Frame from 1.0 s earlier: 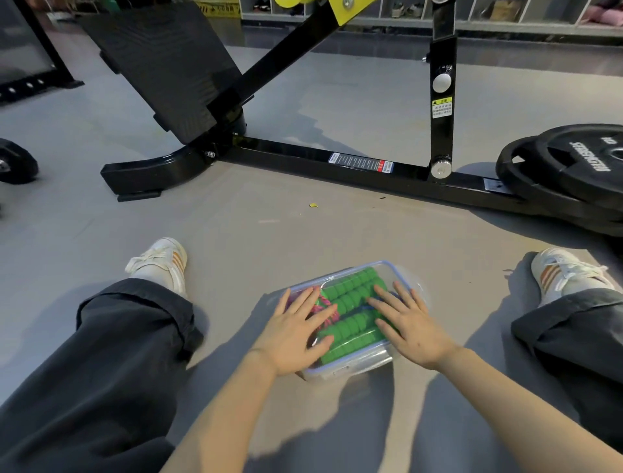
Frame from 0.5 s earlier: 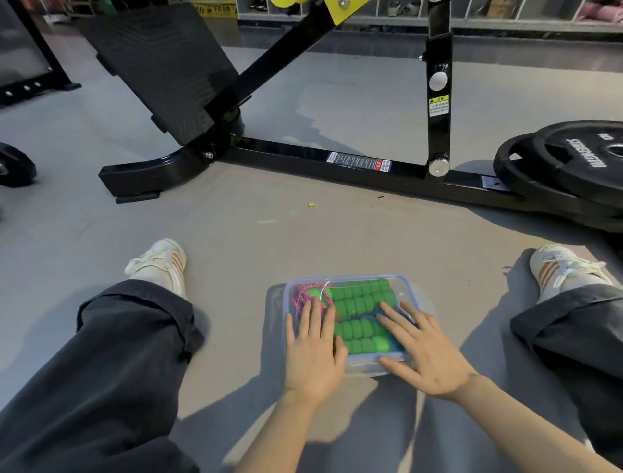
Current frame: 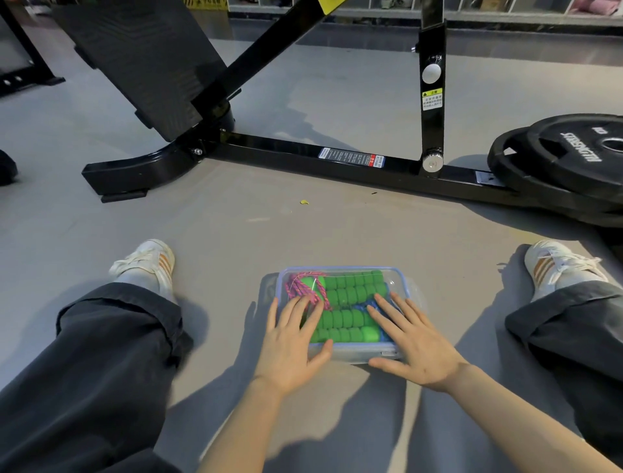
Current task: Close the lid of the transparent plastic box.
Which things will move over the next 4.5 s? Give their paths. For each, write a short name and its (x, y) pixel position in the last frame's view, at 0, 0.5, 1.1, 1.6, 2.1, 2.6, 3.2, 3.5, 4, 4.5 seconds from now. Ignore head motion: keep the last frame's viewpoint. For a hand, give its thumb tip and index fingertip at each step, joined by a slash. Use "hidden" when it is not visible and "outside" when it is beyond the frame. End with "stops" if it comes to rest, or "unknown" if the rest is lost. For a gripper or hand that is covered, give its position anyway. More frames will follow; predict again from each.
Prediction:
transparent lidded plastic box with jump ropes: (343, 310) (342, 310) (341, 303) (336, 291) (334, 310) (339, 314) (340, 300) stops
left hand: (327, 340)/(317, 309) (320, 343)/(304, 308) (317, 332)/(306, 309) (284, 338)/(290, 304) (324, 314)/(310, 290) (340, 361)/(324, 335) (345, 349)/(324, 315) (338, 342)/(319, 315) (315, 342)/(304, 330) (326, 322)/(300, 306)
right hand: (368, 354)/(369, 302) (367, 345)/(370, 302) (373, 332)/(386, 300) (348, 333)/(367, 317) (372, 352)/(364, 317) (365, 376)/(365, 327) (362, 350)/(365, 315) (358, 347)/(363, 311) (381, 343)/(367, 317) (359, 340)/(354, 324)

